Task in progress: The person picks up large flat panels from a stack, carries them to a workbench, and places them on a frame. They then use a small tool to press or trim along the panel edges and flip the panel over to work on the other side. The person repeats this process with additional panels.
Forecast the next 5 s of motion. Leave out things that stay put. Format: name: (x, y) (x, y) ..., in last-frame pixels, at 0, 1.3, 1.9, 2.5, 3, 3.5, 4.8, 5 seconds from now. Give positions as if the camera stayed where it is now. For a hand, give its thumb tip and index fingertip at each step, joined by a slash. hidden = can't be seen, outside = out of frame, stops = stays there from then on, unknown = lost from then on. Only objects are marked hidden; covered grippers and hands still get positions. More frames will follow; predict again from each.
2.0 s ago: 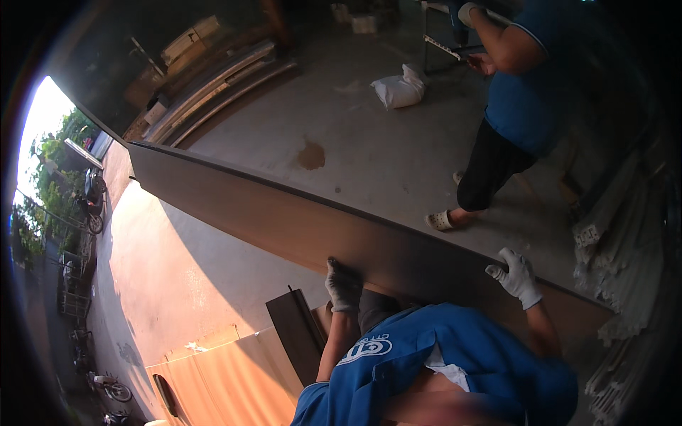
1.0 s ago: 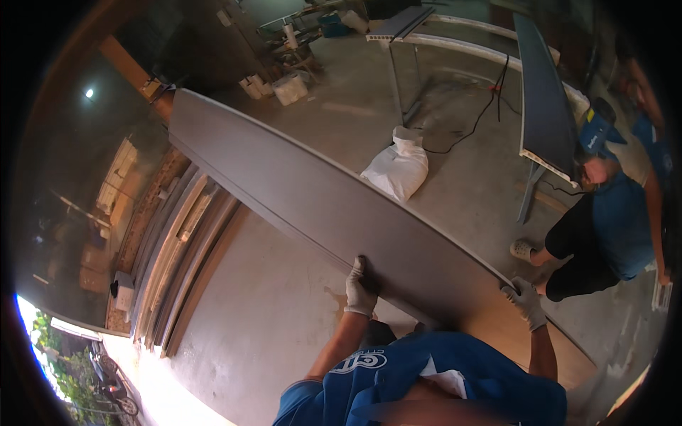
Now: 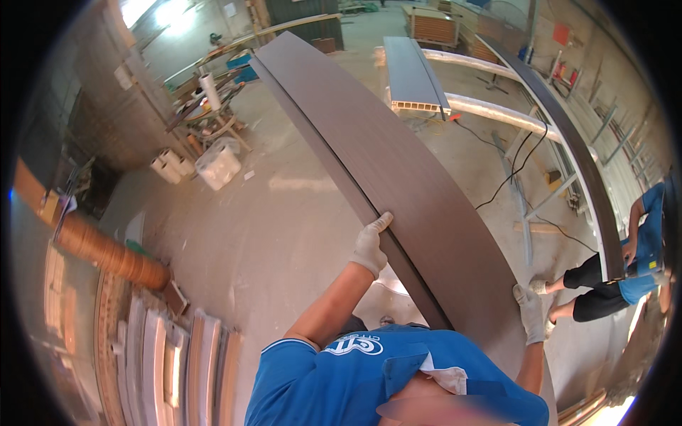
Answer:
long grey-brown grooved panel: (421, 197) (407, 66) (405, 63) (409, 76) (409, 63) (409, 63) (420, 107) (420, 106)
left hand: (388, 211)/(392, 211) (389, 56)/(394, 62) (391, 56)/(395, 62) (386, 65)/(393, 76) (390, 64)/(394, 76) (389, 60)/(395, 73) (435, 67)/(433, 70) (436, 64)/(436, 67)
right hand: (515, 287)/(518, 299) (442, 80)/(450, 97) (468, 89)/(477, 90) (453, 109)/(455, 118) (480, 133)/(493, 144) (418, 239)/(421, 267) (422, 253)/(426, 273) (421, 248)/(424, 262)

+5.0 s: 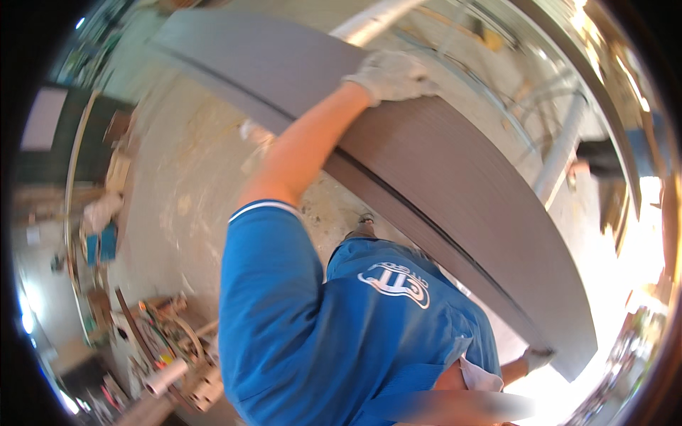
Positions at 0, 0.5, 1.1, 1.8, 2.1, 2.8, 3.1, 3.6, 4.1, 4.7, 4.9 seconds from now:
long grey-brown grooved panel: (421, 165) (446, 192) (502, 230) (524, 263) (475, 193) (365, 98) (385, 123) (369, 120) (354, 109) (424, 155) (520, 247)
left hand: (438, 89)/(419, 81) (369, 178)/(394, 163) (343, 163)/(372, 145) (330, 174)/(375, 130) (418, 120)/(434, 84) (488, 138)/(465, 123) (398, 129)/(395, 89) (324, 151)/(330, 153) (327, 147)/(333, 156) (335, 190)/(332, 190) (403, 185)/(414, 145)
right hand: (557, 350)/(556, 345) (550, 353)/(551, 343) (549, 348)/(551, 341) (552, 337)/(553, 330) (546, 332)/(547, 321) (526, 259)/(542, 252) (535, 205)/(546, 191) (502, 149)/(505, 145) (509, 152)/(513, 147) (546, 276)/(562, 275) (513, 246)/(536, 241)

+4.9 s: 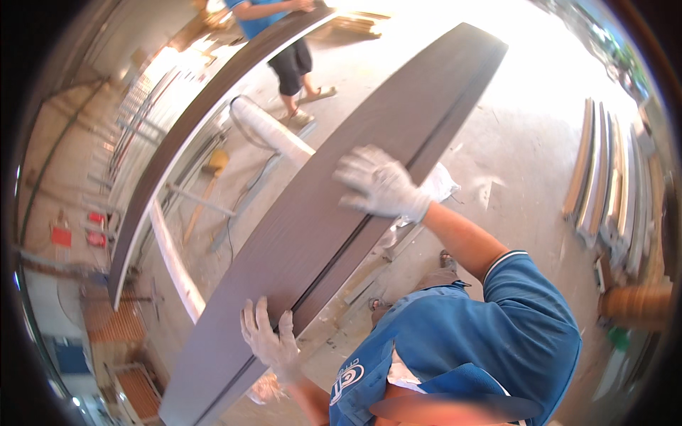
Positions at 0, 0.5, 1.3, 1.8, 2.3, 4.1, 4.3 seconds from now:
long grey-brown grooved panel: (304, 234) (477, 40) (477, 40) (477, 40) (477, 40) hidden hidden
left hand: (288, 314)/(261, 302) (398, 117)/(401, 95) (510, 57)/(498, 47) (503, 57)/(493, 49) (486, 53)/(475, 54) (356, 35)/(359, 38) (364, 38)/(366, 42)
right hand: (344, 202)/(339, 171) (521, 161)/(521, 152) (559, 195)/(560, 196) (574, 210)/(573, 212) (564, 115)/(565, 117) (431, 30)/(433, 32) (398, 13)/(401, 15)

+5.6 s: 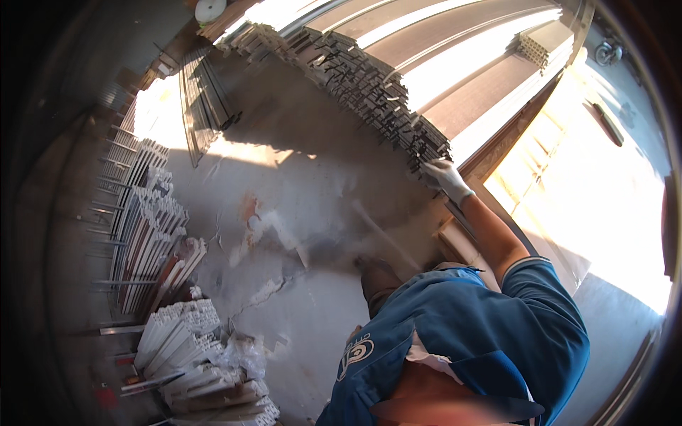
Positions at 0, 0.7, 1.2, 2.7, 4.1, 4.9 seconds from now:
long grey-brown grooved panel: (474, 59) (474, 59) (480, 64) (447, 82) (419, 130) (407, 138)
left hand: (367, 326)/(366, 329) (276, 147)/(282, 150) (343, 85)/(348, 91) (281, 151)/(285, 160) (309, 119)/(311, 130) (379, 66)/(382, 80)
right hand: (426, 164)/(427, 171) (397, 69)/(397, 72) (398, 74)/(396, 77) (277, 190)/(269, 192) (318, 179)/(315, 195) (354, 129)/(352, 143)

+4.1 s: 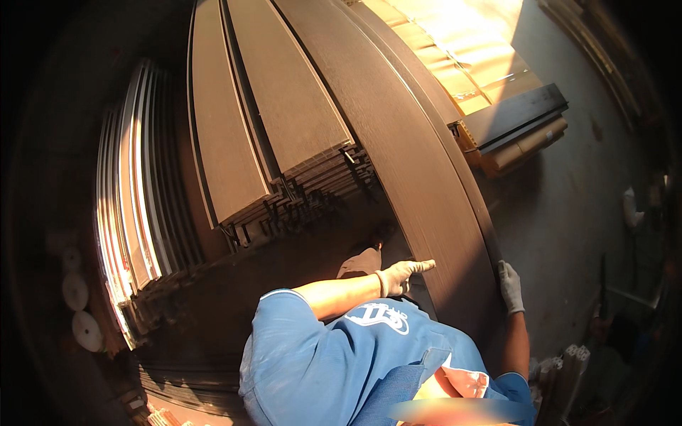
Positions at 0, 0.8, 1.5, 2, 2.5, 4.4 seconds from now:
long grey-brown grooved panel: (405, 149) (418, 161) (539, 224) (624, 204) (649, 182) hidden
left hand: (433, 260)/(434, 263) (372, 142)/(380, 152) (493, 196)/(490, 202) (579, 195)/(579, 204) (618, 177)/(619, 186) unknown
right hand: (501, 262)/(500, 271) (463, 207)/(460, 217) (541, 296)/(538, 301) (602, 297)/(597, 311) (633, 261)/(630, 274) unknown

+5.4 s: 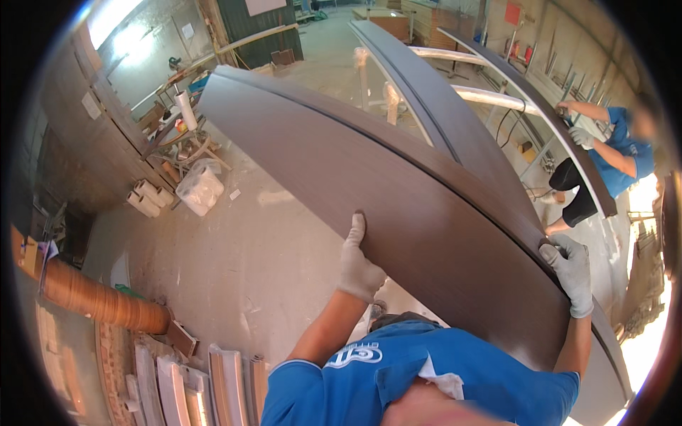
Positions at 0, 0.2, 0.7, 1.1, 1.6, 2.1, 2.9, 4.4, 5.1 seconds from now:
long grey-brown grooved panel: (426, 218) (407, 166) (371, 89) (398, 62) (411, 62) (411, 65) (407, 70) (387, 40) (405, 55)
blue utility knife: hidden hidden hidden hidden hidden hidden hidden (377, 54) (445, 78)
left hand: (357, 219)/(377, 213) (346, 160)/(364, 163) (332, 81)/(344, 84) (367, 53)/(377, 57) (387, 50)/(395, 55) (392, 52)/(396, 62) (363, 69)/(363, 75) (369, 58)/(369, 66) (389, 48)/(390, 46)
right hand: (542, 251)/(547, 251) (511, 192)/(520, 197) (430, 88)/(444, 99) (447, 73)/(455, 85) (455, 81)/(458, 93) (458, 87)/(460, 96) (438, 66)/(446, 69) (378, 52)/(386, 45) (442, 75)/(447, 80)

